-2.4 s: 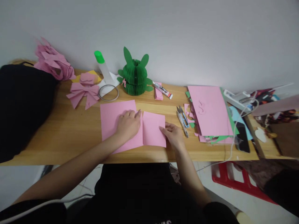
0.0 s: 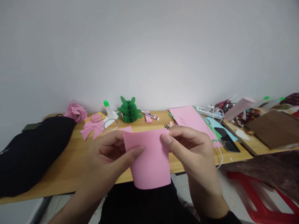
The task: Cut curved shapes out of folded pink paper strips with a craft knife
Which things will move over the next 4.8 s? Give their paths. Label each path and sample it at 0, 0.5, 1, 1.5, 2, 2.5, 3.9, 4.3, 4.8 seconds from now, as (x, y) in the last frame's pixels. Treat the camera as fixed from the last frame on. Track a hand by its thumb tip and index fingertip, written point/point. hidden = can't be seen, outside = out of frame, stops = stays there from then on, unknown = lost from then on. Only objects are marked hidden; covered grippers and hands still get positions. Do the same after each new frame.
pink paper piece: (149, 159) (151, 159) (152, 166) (152, 170) (154, 169) (156, 167) (151, 148) (151, 148) (152, 145)
left hand: (144, 146)/(142, 141) (146, 148)/(141, 145) (147, 150)/(144, 143) (146, 151)/(144, 143) (144, 146)/(143, 141) (136, 132)/(133, 133) (142, 130)/(140, 134) (140, 128)/(140, 131) (136, 123)/(141, 132)
right hand: (161, 137)/(162, 141) (166, 139)/(165, 141) (169, 139)/(169, 144) (168, 139)/(168, 145) (170, 136)/(169, 143) (171, 134)/(169, 139) (166, 126)/(164, 131) (165, 126)/(163, 130) (167, 123)/(166, 127)

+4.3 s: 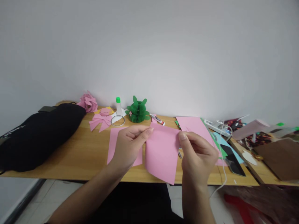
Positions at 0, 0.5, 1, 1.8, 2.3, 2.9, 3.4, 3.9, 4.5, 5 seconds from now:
pink paper piece: (162, 152) (164, 150) (165, 144) (169, 140) (163, 149) (158, 160) (151, 157) (154, 159) (158, 163) (170, 161)
left hand: (154, 131)/(153, 134) (152, 126)/(155, 135) (154, 133)/(154, 135) (154, 130)/(156, 131) (155, 132)/(158, 138) (153, 141)/(154, 149) (151, 140)/(150, 146) (151, 141)/(152, 146) (159, 141)/(159, 148) (148, 146)/(149, 153)
right hand: (179, 134)/(177, 137) (181, 131)/(179, 135) (185, 131)/(183, 134) (193, 133)/(190, 136) (179, 137)/(176, 134) (162, 143)/(162, 148) (181, 134)/(183, 138) (169, 141)/(169, 148) (167, 142)/(171, 151) (178, 146)/(185, 155)

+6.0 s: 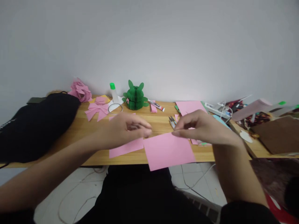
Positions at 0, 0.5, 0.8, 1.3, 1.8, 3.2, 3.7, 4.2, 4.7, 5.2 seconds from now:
pink paper piece: (169, 151) (152, 133) (151, 134) (154, 137) (149, 138) (148, 134) (150, 135) (151, 134) stops
left hand: (149, 134)/(150, 136) (147, 138)/(150, 125) (144, 140)/(148, 119) (162, 141)/(161, 129) (140, 133)/(143, 128) (141, 130)/(144, 127) (144, 132)/(145, 128) (139, 135)/(144, 131) (142, 137)/(143, 131) (142, 140)/(143, 130)
right hand: (173, 134)/(180, 137) (159, 134)/(160, 141) (156, 131)/(158, 139) (160, 126)/(163, 137) (156, 126)/(159, 131) (153, 127)/(154, 132) (154, 129)/(153, 129) unknown

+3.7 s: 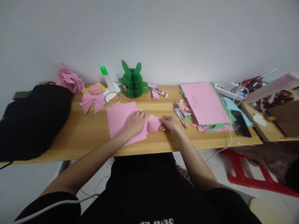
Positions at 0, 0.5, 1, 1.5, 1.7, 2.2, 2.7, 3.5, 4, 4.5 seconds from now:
left hand: (146, 121)/(146, 117) (141, 124)/(146, 120) (144, 127)/(145, 120) (145, 130)/(145, 119) (145, 131)/(145, 120) (146, 131)/(145, 119) (145, 129)/(145, 120) stops

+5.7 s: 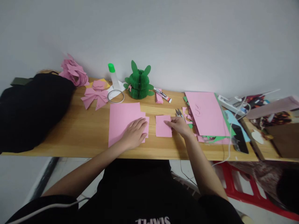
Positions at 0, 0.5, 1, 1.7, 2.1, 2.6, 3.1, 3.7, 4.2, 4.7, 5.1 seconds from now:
small pink paper rectangle: (147, 127) (147, 127) (147, 127) (157, 128) (162, 126) stops
pink paper sheet: (135, 125) (135, 125) (135, 125) (135, 125) (135, 125) (136, 126) (146, 140) (147, 138) (158, 128) (160, 163) (161, 168)
left hand: (145, 132)/(147, 123) (137, 125)/(142, 123) (144, 136)/(144, 126) (142, 138)/(139, 122) (141, 136)/(137, 122) (138, 129)/(131, 115) (149, 128)/(152, 131) (155, 130)/(157, 132) (159, 135)/(157, 119) (163, 173)/(171, 161) (162, 178)/(177, 172)
right hand: (163, 120)/(167, 125) (157, 126)/(154, 123) (152, 131)/(151, 124) (161, 123)/(160, 126) (152, 123)/(150, 120) (145, 122)/(143, 124) (156, 132)/(149, 133) (162, 142)/(151, 131) (167, 149)/(168, 159) (202, 153)/(206, 159) unknown

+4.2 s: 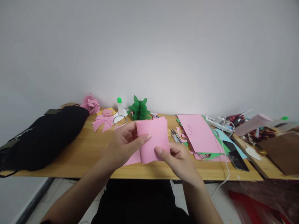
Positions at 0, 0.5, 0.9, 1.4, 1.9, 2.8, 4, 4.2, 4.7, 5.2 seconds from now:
pink paper sheet: (153, 140) (156, 162) (157, 164) (157, 166) (157, 166) (161, 162) (160, 151) (152, 145) (141, 154) (154, 156)
left hand: (151, 135)/(151, 129) (153, 154)/(156, 145) (152, 156)/(157, 145) (154, 156)/(160, 143) (153, 157)/(160, 142) (150, 140)/(152, 139) (155, 142)/(155, 146) (148, 138)/(146, 144) (152, 144)/(144, 146) (139, 134)/(137, 137)
right hand: (157, 147)/(160, 158) (169, 138)/(170, 140) (170, 140)/(173, 141) (171, 139)/(173, 142) (171, 140)/(173, 141) (174, 137)/(175, 139) (174, 132)/(174, 133) (169, 134)/(168, 137) (159, 143)/(162, 152) (172, 141)/(175, 148)

